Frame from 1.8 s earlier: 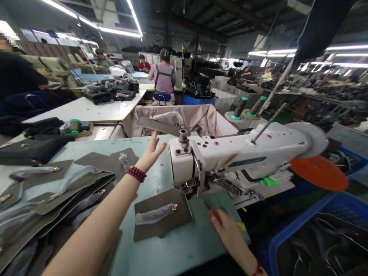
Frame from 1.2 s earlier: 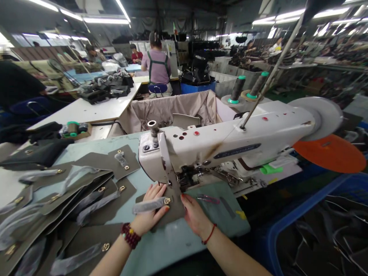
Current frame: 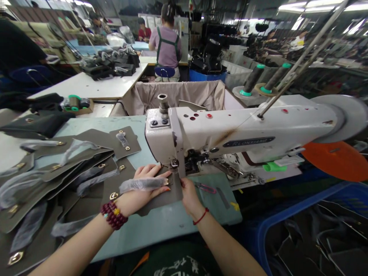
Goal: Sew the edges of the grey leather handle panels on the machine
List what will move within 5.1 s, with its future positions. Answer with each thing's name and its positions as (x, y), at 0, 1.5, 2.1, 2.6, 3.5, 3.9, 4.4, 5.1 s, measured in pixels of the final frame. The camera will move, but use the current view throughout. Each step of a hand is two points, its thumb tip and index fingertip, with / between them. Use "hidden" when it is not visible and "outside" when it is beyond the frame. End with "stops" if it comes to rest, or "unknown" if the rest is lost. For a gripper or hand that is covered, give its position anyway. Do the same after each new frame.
grey leather handle panel: (145, 192) (143, 187) (144, 187) (144, 186) (141, 187) (140, 186) (142, 180) (155, 177)
left hand: (168, 187)/(170, 174) (163, 184)/(164, 175) (164, 184)/(166, 174) (165, 182)/(166, 173) (166, 182)/(169, 176) (167, 182)/(169, 177) (166, 175)/(163, 173) (162, 193)/(163, 188)
right hand: (171, 182)/(169, 181) (175, 193)/(170, 190) (182, 188)/(176, 195) (178, 190)/(174, 195) (177, 186)/(174, 196) (177, 185)/(175, 197) (177, 179)/(175, 191) (176, 172)/(175, 189)

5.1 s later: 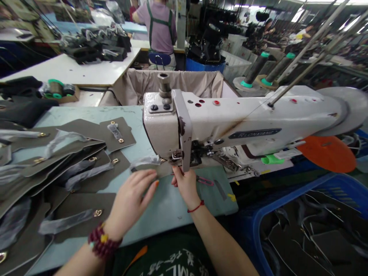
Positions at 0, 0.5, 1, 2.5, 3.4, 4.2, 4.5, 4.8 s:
grey leather handle panel: (152, 170) (150, 175) (151, 174) (150, 183) (150, 197) (174, 204) (172, 209) (174, 210)
left hand: (160, 186)/(161, 181) (171, 170)/(172, 176) (172, 170)/(169, 179) unknown
right hand: (174, 165)/(173, 182) (175, 165)/(176, 179) (177, 169)/(176, 175) (177, 178)/(175, 183) (166, 170)/(166, 180) (177, 187)/(178, 196) (178, 196)/(175, 203) (180, 194)/(178, 204)

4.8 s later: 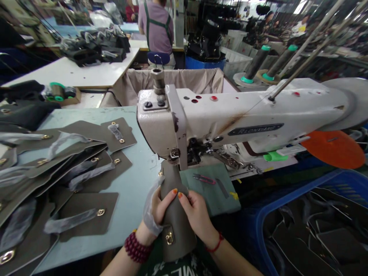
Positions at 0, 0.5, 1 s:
grey leather handle panel: (175, 209) (171, 196) (167, 186)
left hand: (176, 187)/(175, 184) (173, 173)/(169, 166) (171, 163)/(171, 158)
right hand: (180, 193)/(179, 203) (177, 180)/(178, 191) (174, 170)/(174, 180)

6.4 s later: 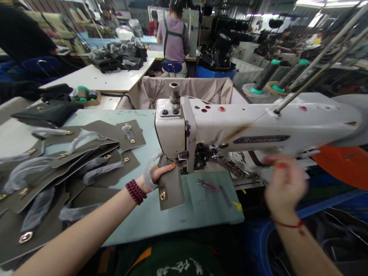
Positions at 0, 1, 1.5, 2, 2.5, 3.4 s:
left hand: (174, 167)/(178, 166) (176, 164)/(177, 156) (175, 164)/(177, 159) unknown
right hand: (246, 170)/(239, 166) (178, 172)/(175, 178) (177, 174)/(175, 181) (188, 173)/(192, 183) (189, 171)/(194, 181) (181, 175)/(181, 185)

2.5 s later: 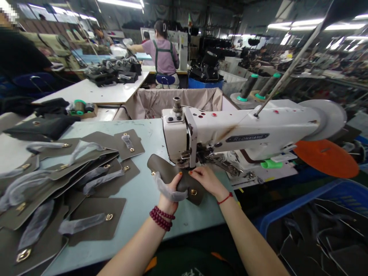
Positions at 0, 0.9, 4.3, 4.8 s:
grey leather handle panel: (175, 179) (174, 175) (166, 172) (164, 170)
left hand: (182, 171)/(178, 167) (176, 162)/(177, 156) (177, 173)/(181, 179) unknown
right hand: (190, 172)/(195, 181) (183, 176)/(182, 186) (181, 172)/(181, 184) (181, 175)/(179, 185)

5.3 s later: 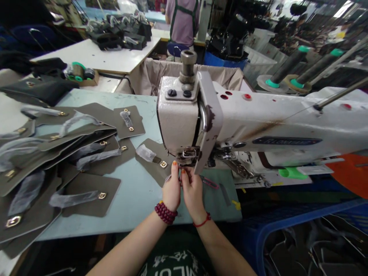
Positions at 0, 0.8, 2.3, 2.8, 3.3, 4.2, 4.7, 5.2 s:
grey leather handle panel: (158, 163) (145, 162) (140, 166) (147, 161) (165, 160) (144, 162) (143, 164) hidden
right hand: (183, 171)/(180, 172) (176, 164)/(175, 176) (181, 174)/(173, 186) (181, 165)/(172, 174) (180, 161)/(171, 171) (180, 178)/(172, 190) (178, 179)/(171, 192) (178, 181)/(170, 193)

